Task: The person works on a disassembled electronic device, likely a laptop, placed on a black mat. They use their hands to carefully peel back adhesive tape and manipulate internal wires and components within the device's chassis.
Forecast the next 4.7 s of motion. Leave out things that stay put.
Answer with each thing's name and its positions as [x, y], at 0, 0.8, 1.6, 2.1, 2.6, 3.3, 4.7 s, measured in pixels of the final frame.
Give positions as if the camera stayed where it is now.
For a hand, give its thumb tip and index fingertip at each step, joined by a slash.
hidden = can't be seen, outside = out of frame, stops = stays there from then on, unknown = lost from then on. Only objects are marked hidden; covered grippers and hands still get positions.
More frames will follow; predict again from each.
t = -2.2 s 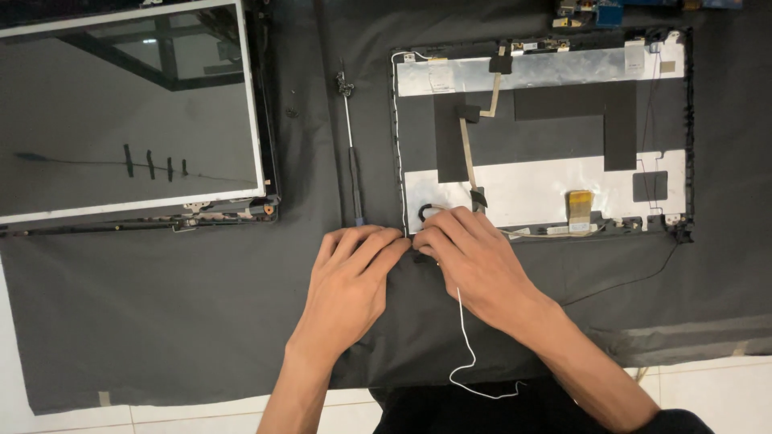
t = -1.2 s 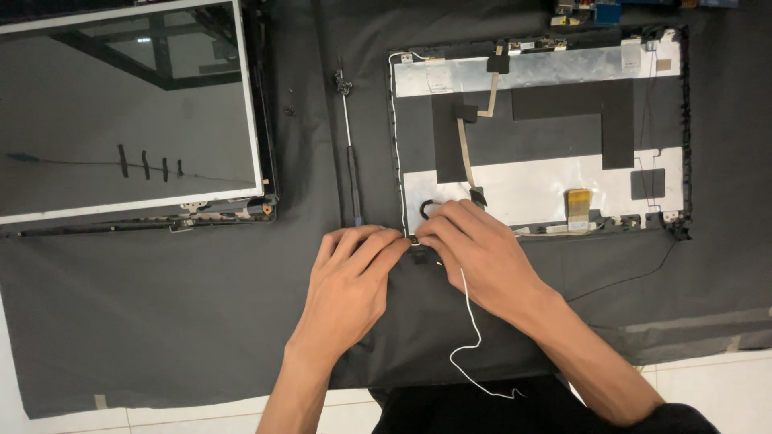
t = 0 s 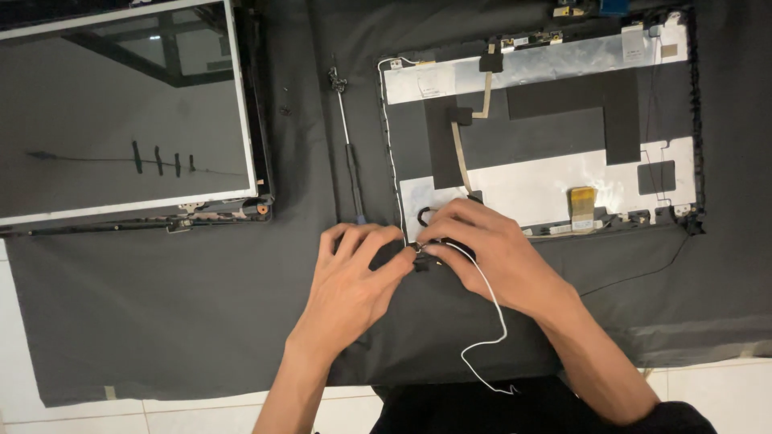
white antenna wire: [473, 263] [471, 296] [472, 283] [465, 283] [462, 289] [464, 268] [464, 266]
left hand: [402, 273]/[409, 256] [408, 271]/[406, 257] [405, 269]/[404, 249] [404, 268]/[403, 249] [404, 268]/[403, 249] [396, 275]/[404, 255] [407, 268]/[415, 239]
right hand: [434, 253]/[426, 239] [444, 287]/[438, 268] [441, 260]/[426, 246] [424, 259]/[418, 243] [435, 255]/[419, 247] [431, 259]/[421, 244] [428, 260]/[427, 250]

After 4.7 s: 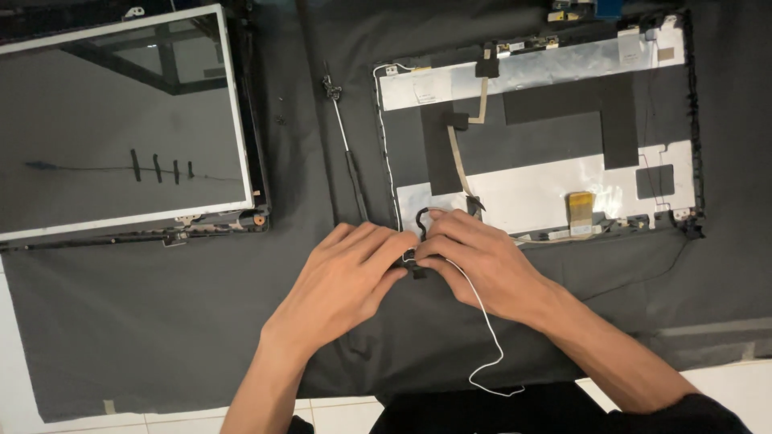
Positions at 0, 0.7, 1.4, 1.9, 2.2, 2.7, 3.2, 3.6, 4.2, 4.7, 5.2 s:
white antenna wire: [461, 271] [462, 276] [466, 290] [457, 271] [463, 274] [469, 290] [468, 286] [462, 270] [466, 271] [458, 272] [466, 281]
gray display cable with black end and gold connector: [519, 240] [519, 240] [519, 240] [519, 240] [519, 240] [519, 240] [519, 240] [519, 240] [519, 240] [473, 213] [473, 219]
left hand: [403, 273]/[410, 244] [394, 265]/[402, 251] [399, 263]/[403, 249] [407, 258]/[408, 244] [403, 257]/[407, 243] stops
right hand: [424, 265]/[424, 255] [424, 268]/[421, 254] [426, 264]/[422, 253] [424, 264]/[422, 254] [423, 271]/[423, 259] [431, 268]/[418, 260] [429, 272]/[417, 264] [426, 277]/[421, 269] [432, 281]/[425, 271] [433, 287]/[428, 270] [443, 291]/[435, 281]

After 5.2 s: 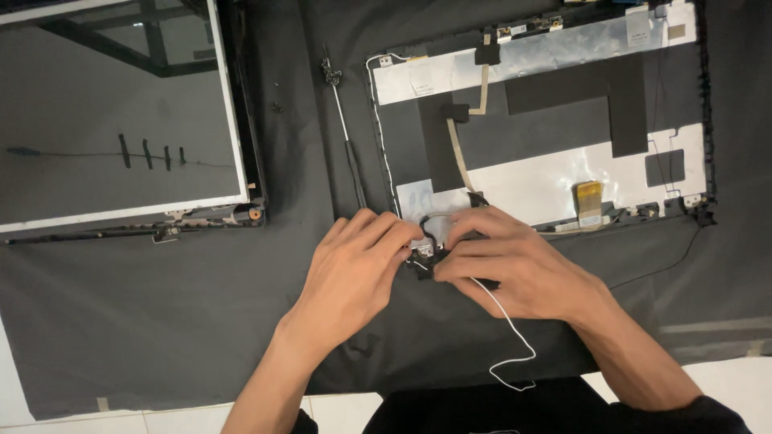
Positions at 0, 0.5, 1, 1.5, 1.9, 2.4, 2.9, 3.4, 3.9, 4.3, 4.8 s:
white antenna wire: [475, 281] [510, 337] [510, 302] stops
laptop lid with foil lining: [540, 131] [541, 140] [564, 145] [542, 141] [577, 129] [594, 121] stops
gray display cable with black end and gold connector: [481, 215] [504, 236] [504, 236] [504, 236] [504, 236] [513, 212] [511, 216] [512, 222] [537, 224] [547, 220] [543, 221]
left hand: [405, 255]/[414, 240] [405, 256]/[416, 243] [421, 265]/[432, 248] [413, 257]/[418, 241] [430, 226]/[432, 217] [440, 235]/[449, 224] [447, 230]/[446, 222] [450, 238]/[455, 226] [523, 240]/[538, 217] [516, 236]/[541, 220] [523, 239]/[555, 222]
right hand: [451, 289]/[442, 279] [470, 315]/[464, 299] [565, 352]/[539, 334] [653, 201]/[702, 146] [634, 192]/[665, 137] [531, 238]/[527, 215] [545, 243]/[538, 211] [608, 222]/[592, 212] [590, 228]/[597, 217] [594, 227]/[592, 208] [592, 232]/[587, 216]

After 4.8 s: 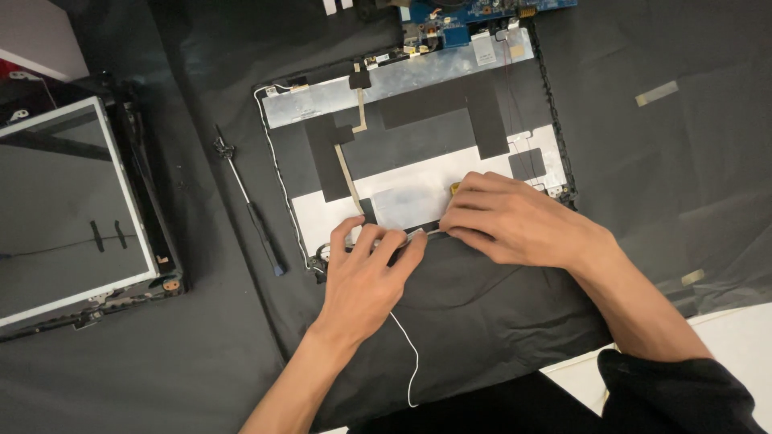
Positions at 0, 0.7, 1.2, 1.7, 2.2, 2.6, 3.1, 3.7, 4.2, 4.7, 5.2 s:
gray display cable with black end and gold connector: [416, 236] [422, 236] [422, 234] [425, 232] [425, 233] [424, 232] [425, 235] [395, 246] stops
left hand: [400, 255]/[419, 235] [399, 252]/[416, 232] [406, 248]/[422, 231] [403, 246]/[422, 228] [412, 250]/[428, 239] [410, 252]/[426, 237] [396, 252]/[421, 234] [377, 264]/[383, 244] [364, 263]/[385, 244] [369, 260]/[385, 242] [366, 265]/[382, 240]
right hand: [453, 239]/[447, 226] [455, 239]/[446, 226] [455, 237]/[441, 224] [464, 241]/[436, 220] [476, 244]/[447, 230] [476, 239]/[450, 232] [462, 242]/[443, 230] [425, 253]/[410, 239] [435, 255]/[408, 243] [428, 253]/[407, 240] [426, 253]/[407, 241]

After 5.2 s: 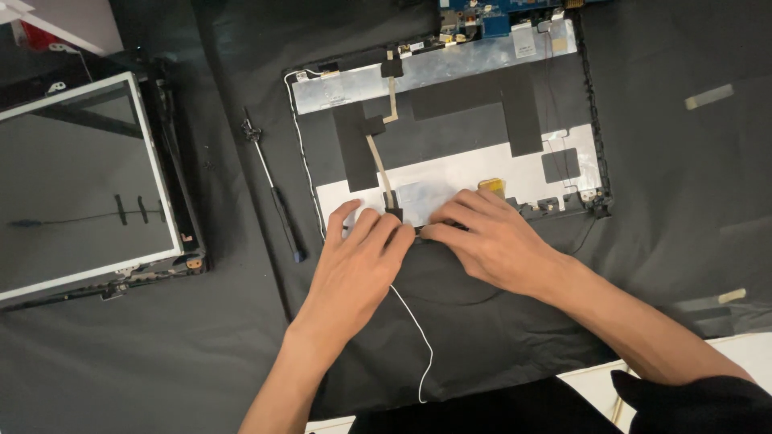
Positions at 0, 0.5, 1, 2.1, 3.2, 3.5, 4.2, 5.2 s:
left hand: [386, 254]/[405, 229] [389, 251]/[406, 233] [386, 250]/[405, 230] [391, 248]/[406, 226] [403, 235]/[405, 218] [404, 238]/[404, 218] [381, 249]/[403, 241] [388, 254]/[404, 237]

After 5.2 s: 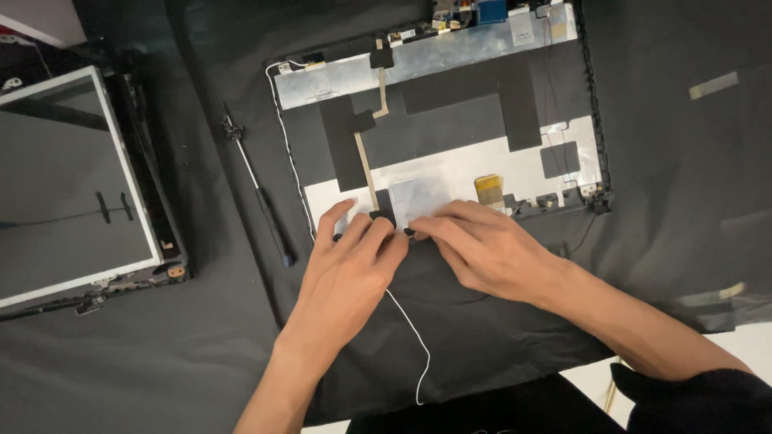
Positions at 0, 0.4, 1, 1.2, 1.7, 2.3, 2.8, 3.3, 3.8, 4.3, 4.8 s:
gray display cable with black end and gold connector: [408, 234] [400, 239] [387, 243] [384, 241] [374, 239] stops
left hand: [383, 254]/[399, 237] [366, 251]/[383, 232] [359, 259]/[359, 242] [356, 258]/[352, 251] [350, 250]/[356, 243] [357, 244]/[351, 240] [358, 247]/[357, 237] [353, 248]/[356, 226] stops
right hand: [441, 242]/[417, 221] [440, 242]/[417, 228] [443, 244]/[409, 236] [444, 253]/[408, 238] [416, 259]/[385, 242] [420, 256]/[381, 245] [423, 255]/[377, 244] [427, 266]/[381, 244] [412, 274]/[384, 259] [419, 272]/[398, 265] [416, 271]/[403, 266]

